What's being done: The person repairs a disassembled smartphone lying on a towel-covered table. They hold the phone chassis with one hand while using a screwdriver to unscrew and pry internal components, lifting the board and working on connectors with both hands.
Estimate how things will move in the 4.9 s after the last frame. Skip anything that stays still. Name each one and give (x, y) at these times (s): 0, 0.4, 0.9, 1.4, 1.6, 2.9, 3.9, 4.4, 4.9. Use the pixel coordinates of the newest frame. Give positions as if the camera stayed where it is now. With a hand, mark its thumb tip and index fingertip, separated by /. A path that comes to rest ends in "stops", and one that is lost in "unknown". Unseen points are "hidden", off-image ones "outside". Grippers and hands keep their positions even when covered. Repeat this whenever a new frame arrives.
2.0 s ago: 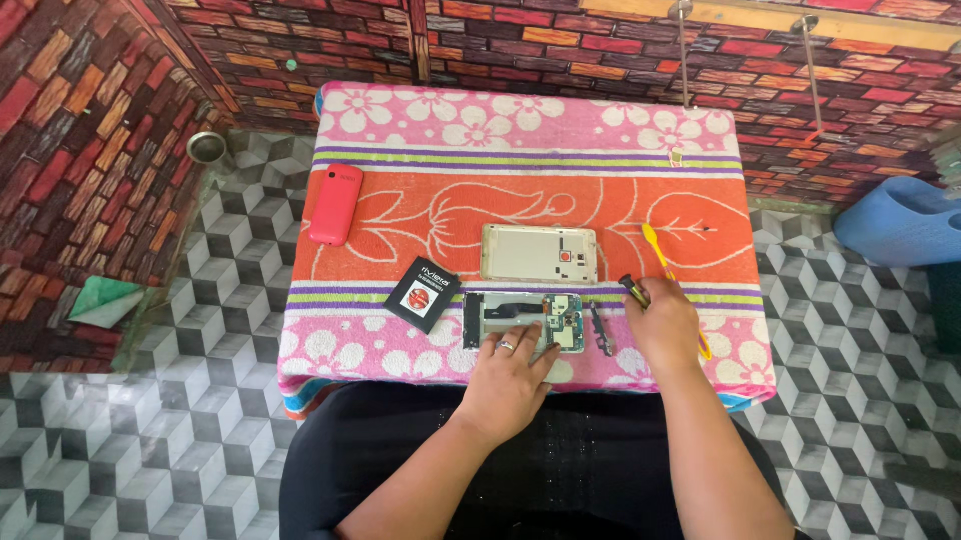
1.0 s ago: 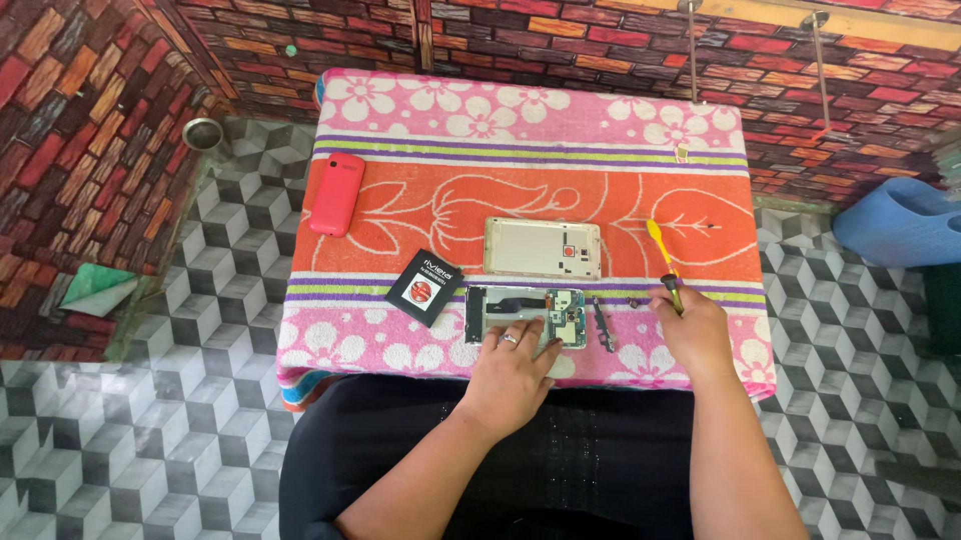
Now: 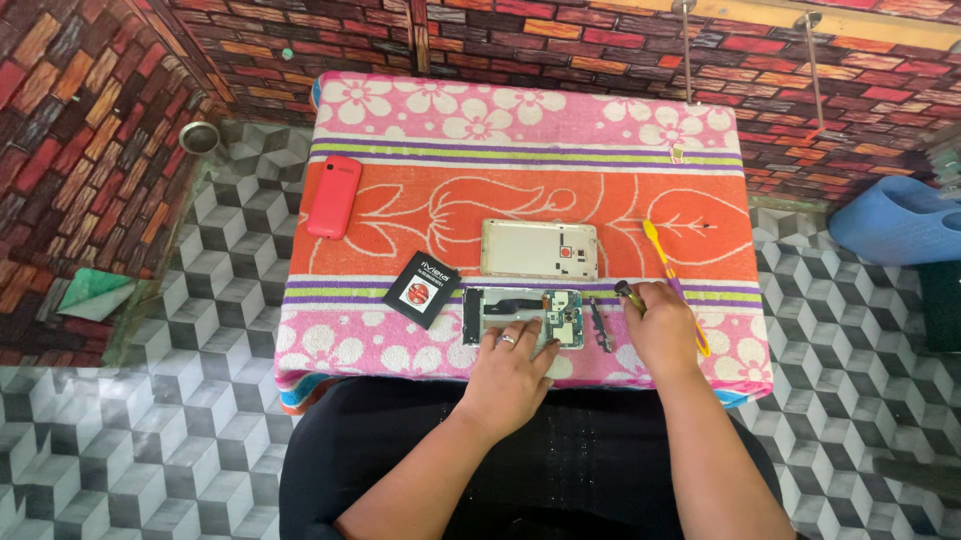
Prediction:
small black and yellow-green screwdriver: (635, 301) (651, 303) (629, 305) (598, 309) (597, 309) (619, 316) (609, 321) (599, 328) (591, 323)
right hand: (625, 299)/(634, 290) (638, 309)/(639, 300) (611, 310)/(622, 300) (581, 312)/(594, 310) (581, 312)/(594, 311) (600, 315)/(616, 307) (595, 323)/(600, 316) (590, 333)/(590, 319) (584, 327)/(584, 312)

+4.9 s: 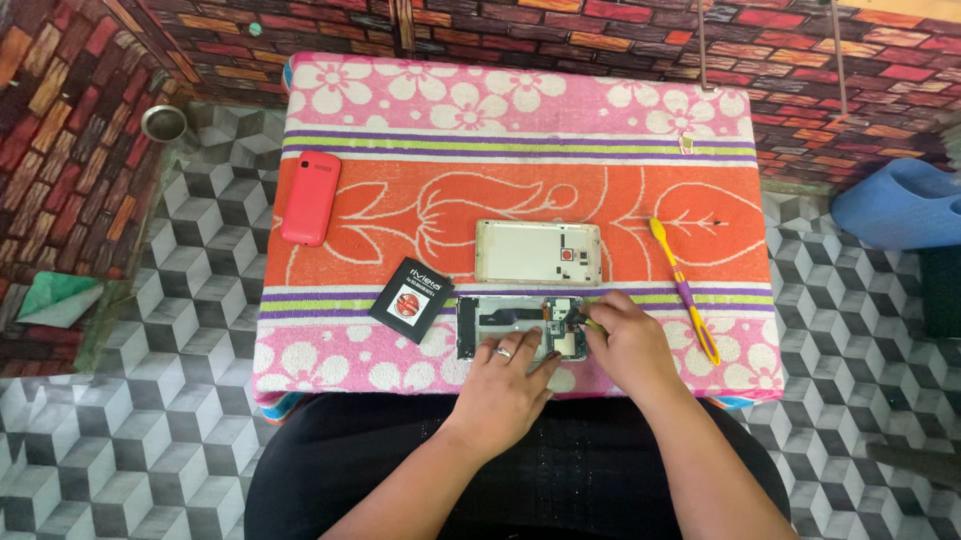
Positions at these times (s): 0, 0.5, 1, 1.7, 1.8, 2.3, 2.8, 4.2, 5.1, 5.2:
small black and yellow-green screwdriver: (592, 324) (608, 315) (609, 317) (597, 319) (597, 319) (604, 326) (602, 326) (598, 320) (656, 285) (658, 291)
left hand: (547, 393)/(557, 355) (549, 393)/(557, 354) (549, 392)/(557, 353) (549, 391)/(557, 352) (548, 392)/(557, 353) (549, 390)/(557, 351) (548, 389)/(556, 350) (548, 391)/(557, 351) (548, 387)/(549, 340) (547, 385)/(546, 337)
right hand: (585, 327)/(584, 312) (588, 317)/(605, 309) (591, 317)/(602, 312) (585, 321)/(593, 307) (584, 320)/(594, 305) (591, 326)/(596, 314) (590, 329)/(590, 317) (589, 322)/(588, 306) (646, 296)/(651, 278) (651, 301)/(655, 282)

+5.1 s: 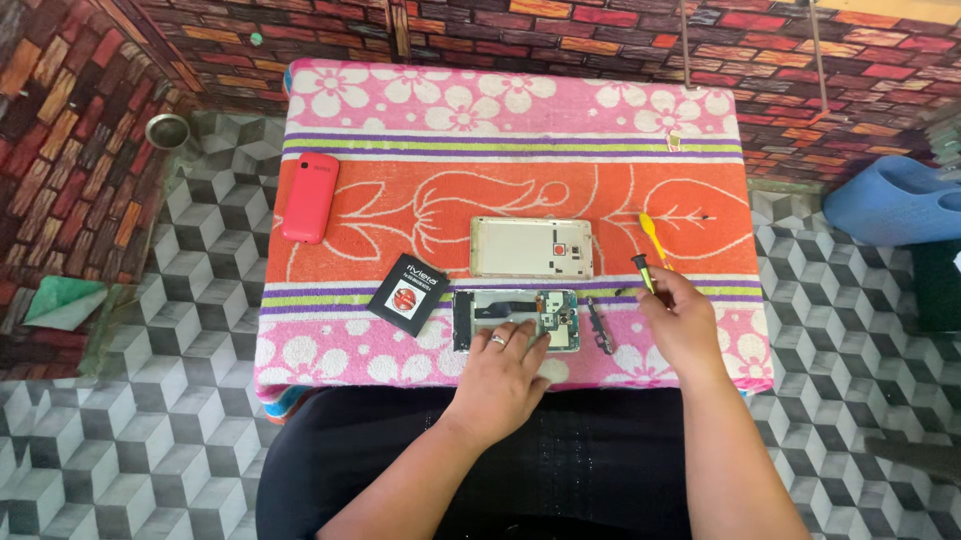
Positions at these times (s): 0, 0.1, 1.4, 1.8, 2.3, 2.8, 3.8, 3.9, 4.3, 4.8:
small black and yellow-green screwdriver: (649, 280) (651, 286) (607, 329) (606, 329) (596, 329) (598, 322) (590, 327) (596, 321) stops
right hand: (639, 292)/(645, 275) (644, 296)/(648, 278) (596, 337)/(627, 320) (595, 338)/(626, 320) (584, 336)/(616, 320) (585, 329)/(616, 309) stops

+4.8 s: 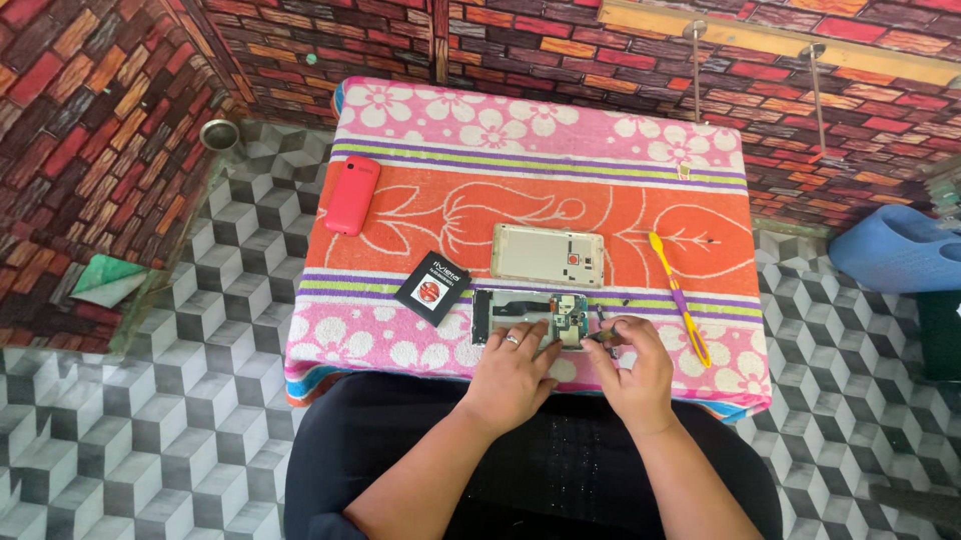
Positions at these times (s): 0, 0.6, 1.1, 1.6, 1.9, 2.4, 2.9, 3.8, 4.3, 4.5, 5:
small black and yellow-green screwdriver: (605, 334) (604, 334) (606, 333) (597, 340) (602, 339) (606, 334) (608, 339) (608, 334) (605, 338) (608, 336) (644, 318)
right hand: (591, 343)/(618, 323) (593, 345)/(623, 324) (591, 342)/(620, 321) (591, 349)/(616, 331) (593, 349)/(620, 329) (592, 343)/(622, 320) (597, 348)/(630, 329) (598, 344)/(629, 320) (595, 349)/(627, 324) (596, 343)/(627, 324) (637, 328)/(686, 298)

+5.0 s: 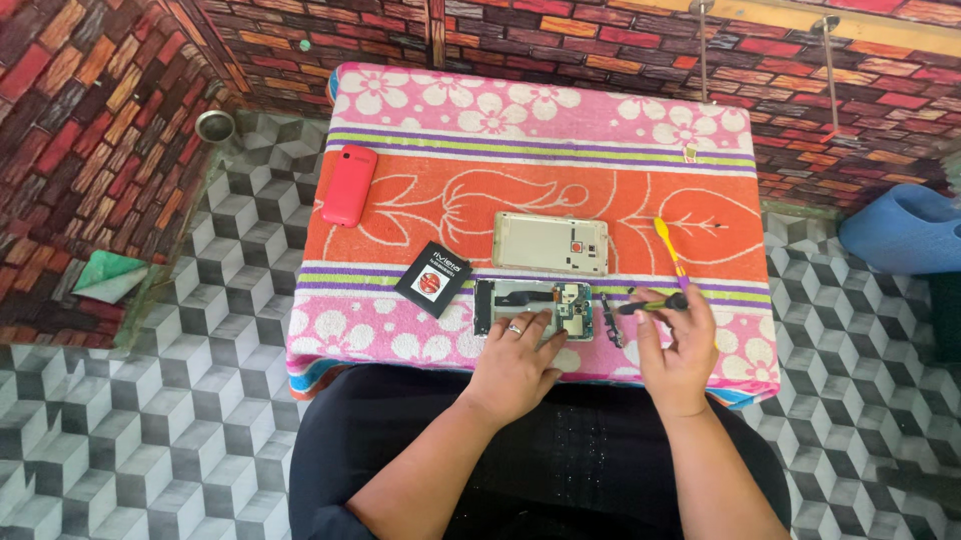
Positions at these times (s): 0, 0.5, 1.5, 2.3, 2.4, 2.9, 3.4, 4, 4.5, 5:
small black and yellow-green screwdriver: (649, 306) (704, 292) (699, 312) (656, 316) (655, 316) (656, 317) (657, 318) (659, 313) stops
left hand: (556, 373)/(563, 333) (556, 372)/(562, 331) (552, 374)/(549, 325) (549, 374)/(547, 323) (548, 374)/(546, 324) (550, 375)/(548, 327) (549, 373)/(548, 327) (548, 372)/(548, 333) (548, 374)/(553, 340) (551, 373)/(550, 327)
right hand: (642, 316)/(692, 286) (694, 289)/(715, 279) (674, 299)/(662, 305) (634, 304)/(634, 304) (633, 304)/(632, 303) (638, 302)/(630, 304) (638, 302)/(630, 304) (642, 305)/(640, 303) (638, 304)/(640, 300) (647, 301)/(647, 299)

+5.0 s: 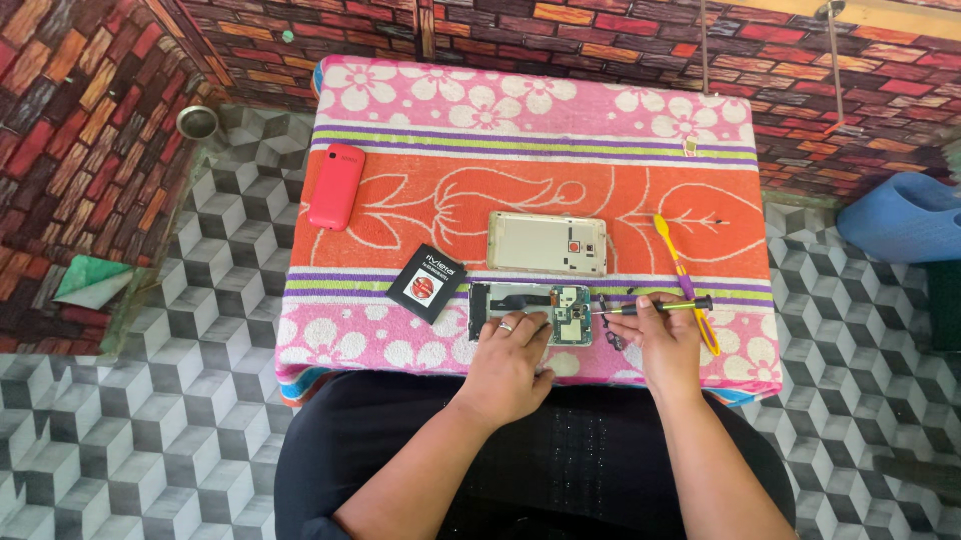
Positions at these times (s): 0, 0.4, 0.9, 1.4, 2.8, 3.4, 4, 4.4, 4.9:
small black and yellow-green screwdriver: (661, 307) (657, 307) (657, 307) (654, 307) (617, 315) (600, 314) (659, 299) (632, 320) (619, 319)
right hand: (645, 298)/(645, 295) (641, 298)/(641, 296) (640, 299)/(637, 295) (639, 294)/(634, 289) (599, 319)/(613, 299) (582, 321)/(591, 307) (642, 313)/(693, 272) (614, 334)/(655, 301) (608, 331)/(644, 297)

